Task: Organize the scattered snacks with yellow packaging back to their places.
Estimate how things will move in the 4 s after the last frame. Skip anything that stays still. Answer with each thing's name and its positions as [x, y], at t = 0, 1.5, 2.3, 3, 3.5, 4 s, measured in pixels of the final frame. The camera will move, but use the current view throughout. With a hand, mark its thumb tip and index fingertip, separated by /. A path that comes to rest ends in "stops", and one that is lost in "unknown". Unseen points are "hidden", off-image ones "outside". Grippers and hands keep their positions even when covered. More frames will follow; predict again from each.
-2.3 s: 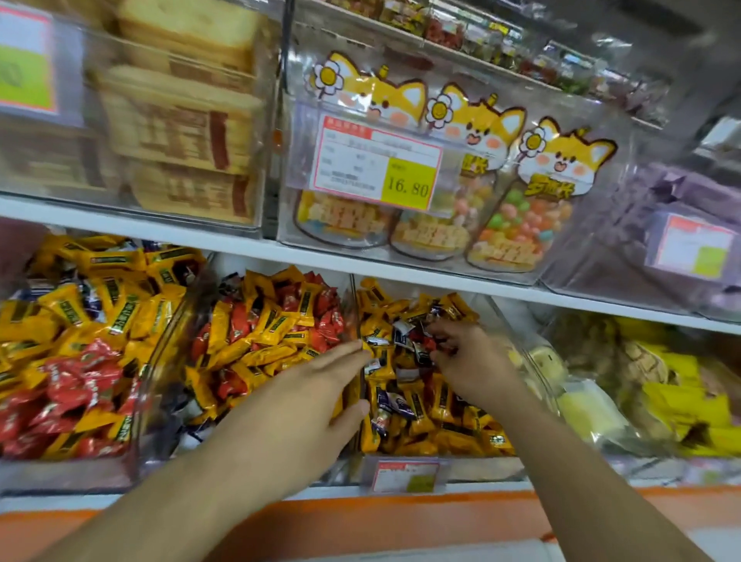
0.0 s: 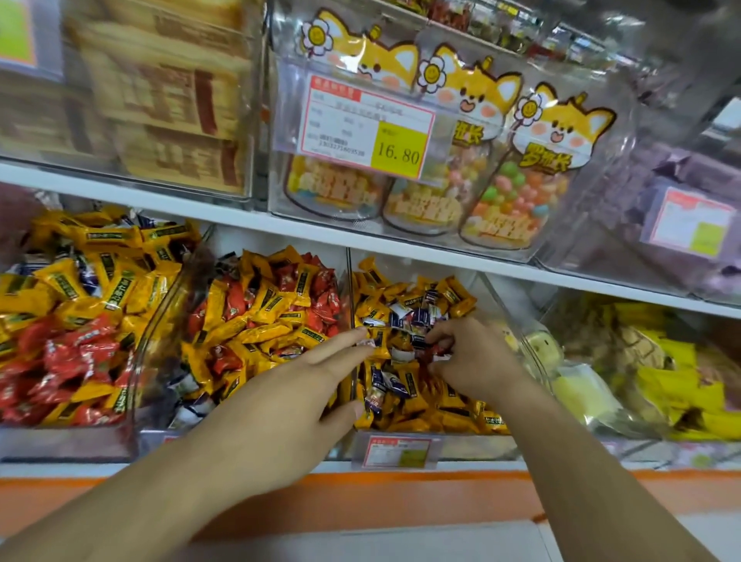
red wrapped candy: [425, 355] [427, 326] [34, 307] hidden hidden hidden
left hand: [378, 405]/[393, 332] [369, 379]/[380, 329] [60, 296]/[70, 278] unknown
right hand: [429, 366]/[424, 338] [444, 321]/[441, 315] [239, 333]/[216, 324] [406, 320]/[406, 291] [414, 307]/[415, 301] [423, 301]/[406, 282]

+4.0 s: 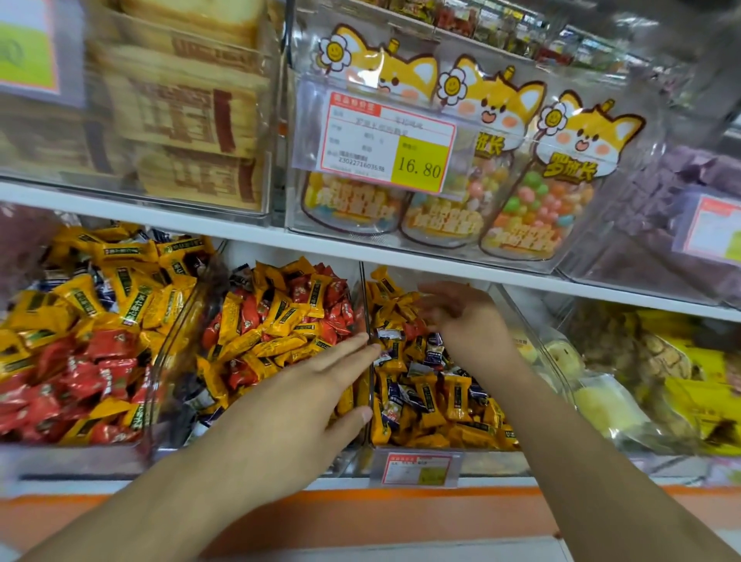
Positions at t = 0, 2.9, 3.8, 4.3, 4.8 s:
red wrapped candy: [415, 329] [492, 346] hidden hidden hidden
left hand: [378, 410]/[390, 330] [394, 406]/[401, 346] [275, 374]/[289, 307] unknown
right hand: [438, 311]/[420, 292] [503, 351]/[503, 351] [473, 340]/[447, 321] [447, 401]/[441, 363] [499, 362]/[476, 319]

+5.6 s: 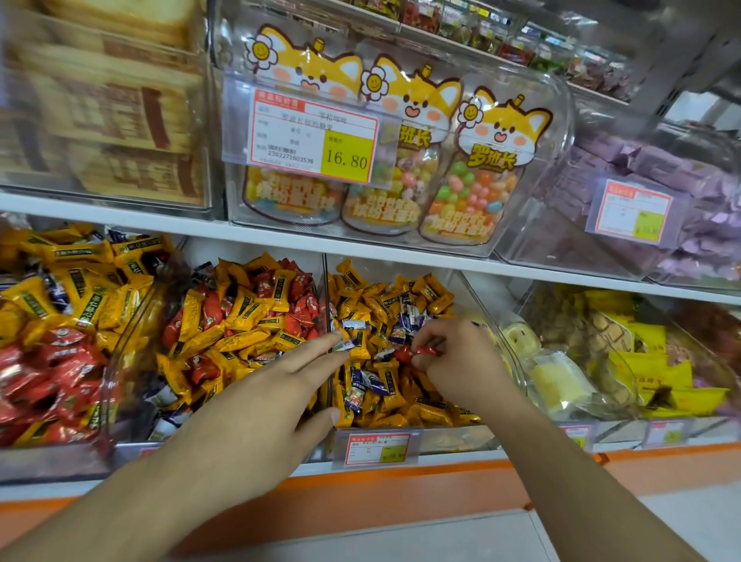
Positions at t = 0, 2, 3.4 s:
left hand: [352, 404]/[363, 333] [345, 398]/[364, 316] [295, 368]/[296, 314]
right hand: [419, 359]/[414, 355] [404, 354]/[388, 342] [310, 344]/[313, 342]

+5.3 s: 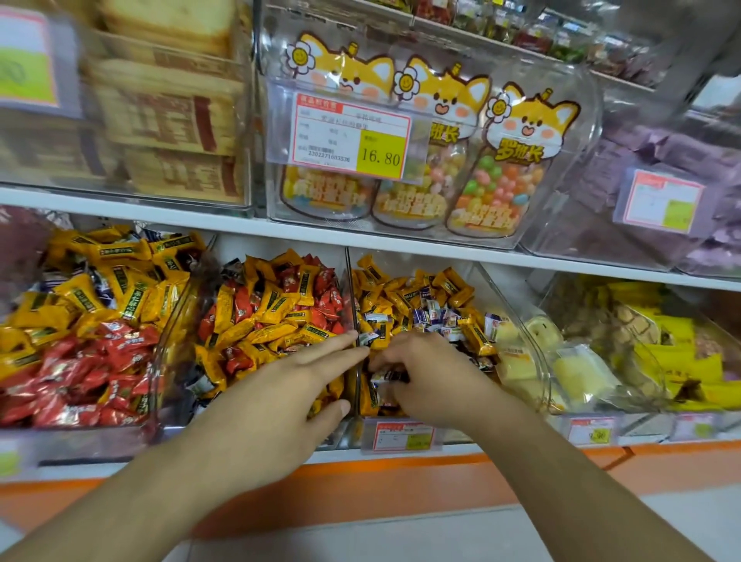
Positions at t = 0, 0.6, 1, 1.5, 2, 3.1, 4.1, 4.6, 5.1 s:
dark purple and white wrapped candy: [391, 377] [390, 383] [403, 351] [340, 337] hidden outside [255, 382] hidden hidden
right hand: [380, 385]/[365, 366] [382, 391]/[371, 375] [387, 355]/[390, 341] [337, 342]/[343, 340] [313, 372]/[302, 365] outside [426, 385]/[412, 362] [442, 329]/[432, 296] [432, 333]/[417, 316]

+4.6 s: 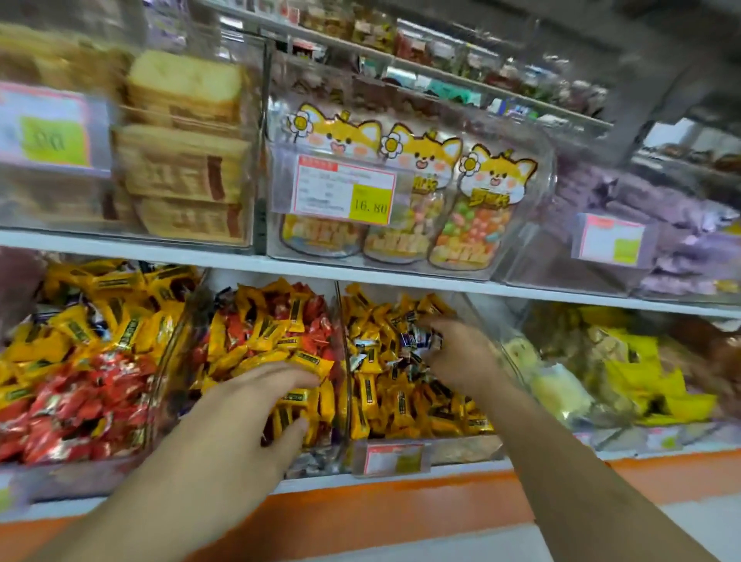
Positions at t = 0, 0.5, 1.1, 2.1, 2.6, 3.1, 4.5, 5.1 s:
dark purple and white wrapped candy: [432, 341] [419, 344] [415, 356] [277, 321] [232, 331] hidden hidden hidden
dark purple and white wrapped candy: hidden hidden hidden hidden hidden [450, 358] [457, 349] [344, 323]
right hand: [427, 353]/[417, 320] [418, 356]/[404, 340] [412, 363]/[404, 344] [289, 330]/[277, 308] [304, 341]/[268, 309] [472, 372]/[442, 333] [452, 354]/[439, 343] [328, 331]/[323, 305]

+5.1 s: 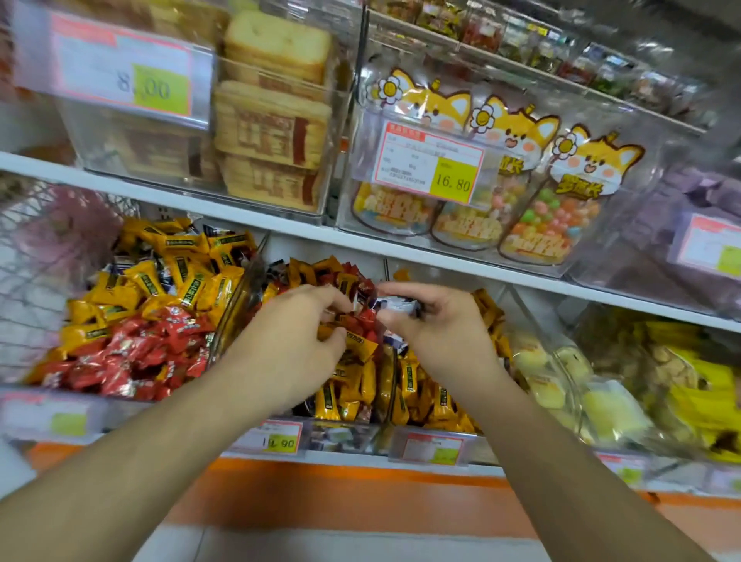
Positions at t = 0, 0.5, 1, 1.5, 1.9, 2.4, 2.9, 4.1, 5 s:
dark purple and white wrapped candy: [411, 331] [411, 331] [409, 338] [428, 321] [344, 320] hidden hidden hidden hidden
left hand: [346, 325]/[356, 305] [398, 370]/[409, 310] [404, 376]/[420, 324] [400, 371]/[417, 325] [342, 331]/[356, 293] [401, 369]/[423, 339] [404, 374]/[423, 341] [393, 385]/[422, 334] [417, 385]/[435, 329]
right hand: [380, 311]/[378, 285] [445, 331]/[434, 317] [398, 346]/[398, 327] [417, 329]/[428, 321] [387, 297]/[385, 276] [394, 348]/[391, 301] [405, 323]/[399, 324] [421, 326]/[410, 329] [485, 396]/[482, 383]

